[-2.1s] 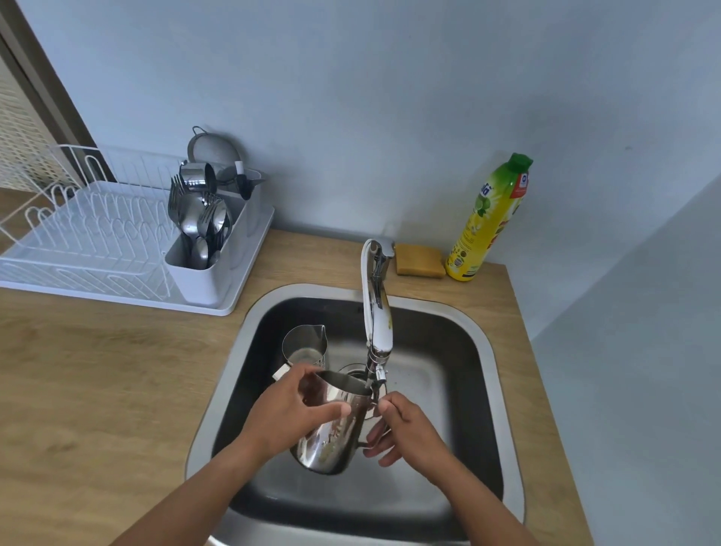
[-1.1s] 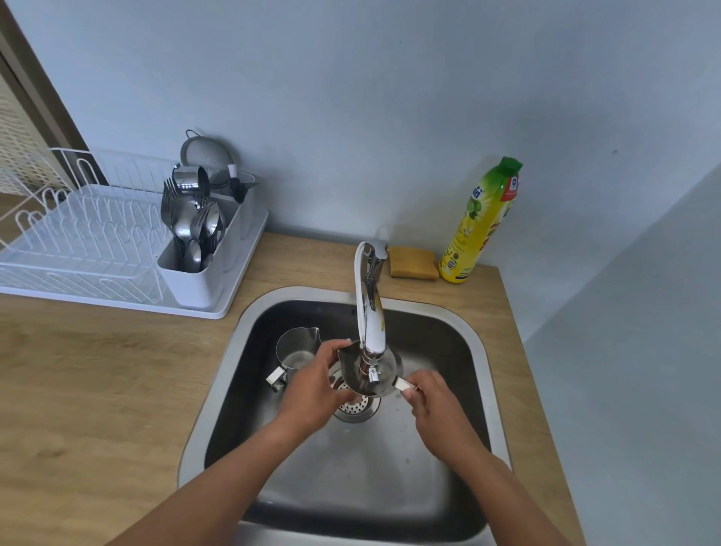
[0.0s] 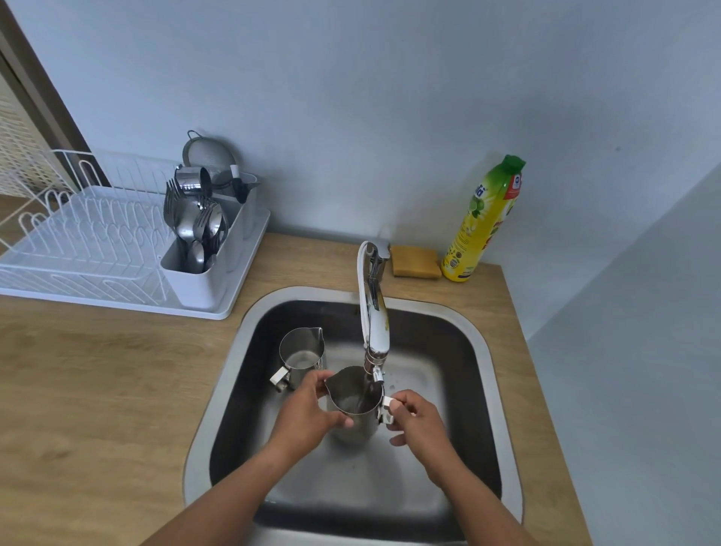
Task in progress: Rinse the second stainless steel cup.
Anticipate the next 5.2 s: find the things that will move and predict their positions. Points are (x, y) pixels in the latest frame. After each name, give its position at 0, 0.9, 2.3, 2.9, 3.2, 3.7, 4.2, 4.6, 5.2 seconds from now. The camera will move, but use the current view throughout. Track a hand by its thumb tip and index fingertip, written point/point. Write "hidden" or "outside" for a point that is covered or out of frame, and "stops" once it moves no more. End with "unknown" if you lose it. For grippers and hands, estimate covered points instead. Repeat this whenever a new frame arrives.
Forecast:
large stainless steel cup: (354, 405) (358, 416) (373, 436) (377, 374) (361, 362) (335, 397) (378, 436) (389, 400) (368, 408)
left hand: (353, 429)/(337, 381) (363, 415)/(339, 382) (365, 419)/(347, 399) (370, 408)/(355, 357) (362, 393)/(347, 336) (346, 399)/(331, 347) (363, 426)/(347, 397) (376, 426)/(369, 374) (368, 420)/(349, 374)
right hand: (393, 404)/(386, 410) (400, 398)/(393, 400) (402, 395)/(401, 410) (408, 380)/(406, 383) (399, 382)/(391, 382) (374, 400)/(366, 411) (407, 392)/(407, 402) (421, 387)/(424, 402) (410, 383)/(406, 394)

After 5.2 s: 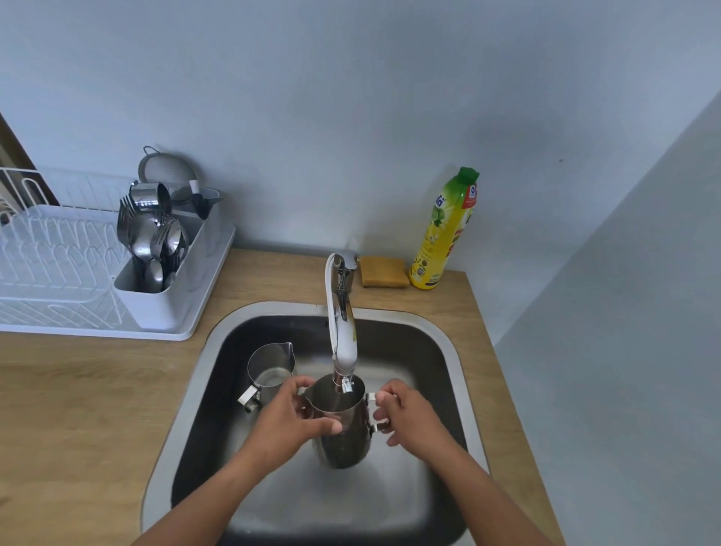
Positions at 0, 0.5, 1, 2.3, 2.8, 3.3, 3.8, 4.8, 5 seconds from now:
large stainless steel cup: (340, 421) (330, 413) (333, 418) (329, 442) (322, 452) (324, 454) (328, 449) (331, 412) (321, 415)
left hand: (340, 434)/(319, 387) (327, 437)/(311, 386) (326, 432)/(313, 388) (325, 420)/(308, 396) (318, 403)/(308, 419) (318, 397)/(306, 432) (324, 419)/(314, 415) (328, 436)/(316, 381) (318, 439)/(308, 384)
right hand: (381, 392)/(377, 404) (372, 400)/(366, 409) (375, 398)/(370, 407) (366, 408)/(366, 422) (364, 411)/(365, 434) (363, 413)/(361, 440) (369, 409)/(362, 426) (369, 405)/(363, 411) (360, 408)/(354, 415)

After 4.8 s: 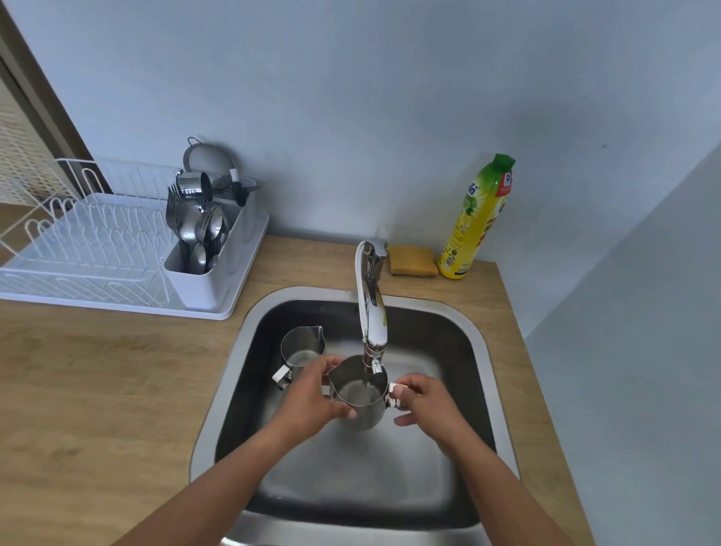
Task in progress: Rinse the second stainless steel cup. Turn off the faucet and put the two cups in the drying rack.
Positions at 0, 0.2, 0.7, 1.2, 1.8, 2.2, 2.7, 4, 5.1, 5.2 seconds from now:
large stainless steel cup: (359, 393) (350, 395) (361, 402) (359, 399) (363, 415) (364, 416) (359, 418) (398, 419) (402, 413) (403, 420)
small stainless steel cup: (303, 351) (303, 351) (303, 351) (303, 351) (303, 351) (303, 351) (303, 351) (294, 362) (289, 412) (289, 419)
left hand: (357, 415)/(345, 363) (347, 417)/(338, 365) (356, 420)/(348, 370) (367, 429)/(349, 361) (374, 418)/(347, 403) (367, 390)/(366, 408) (355, 378)/(366, 409) (293, 391)/(289, 392) (279, 426)/(296, 421) (278, 430)/(294, 425)
right hand: (396, 388)/(391, 393) (387, 391)/(381, 397) (399, 392)/(391, 396) (400, 387)/(391, 391) (376, 263)/(381, 240) (374, 265)/(381, 242) (369, 269)/(375, 247) (422, 411)/(413, 422) (410, 469)/(396, 446) (409, 476)/(397, 454)

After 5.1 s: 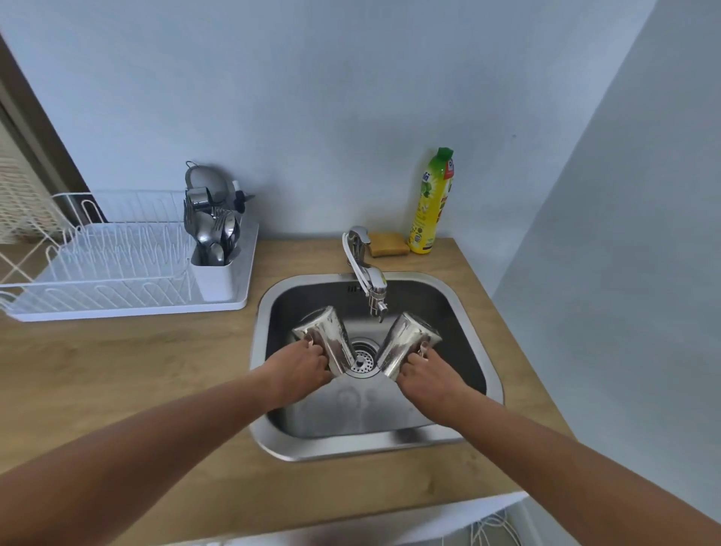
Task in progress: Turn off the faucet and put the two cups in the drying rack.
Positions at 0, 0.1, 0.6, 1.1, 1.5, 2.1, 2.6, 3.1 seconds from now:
large stainless steel cup: (406, 343) (407, 348) (407, 353) (430, 369) (396, 374) (173, 245) (120, 213) (125, 224)
small stainless steel cup: (328, 339) (329, 342) (328, 353) (339, 374) (309, 382) (11, 270) outside (15, 219)
left hand: (312, 371)/(323, 369) (312, 373)/(322, 371) (313, 384)/(323, 380) (326, 377)/(330, 383) (289, 378)/(304, 385) (44, 296)/(45, 310) outside outside/(21, 245)
right hand: (419, 381)/(405, 371) (420, 385)/(407, 375) (425, 394)/(409, 383) (449, 382)/(442, 393) (434, 379)/(424, 400) (207, 254)/(187, 269) (126, 247)/(120, 241) (126, 258)/(130, 259)

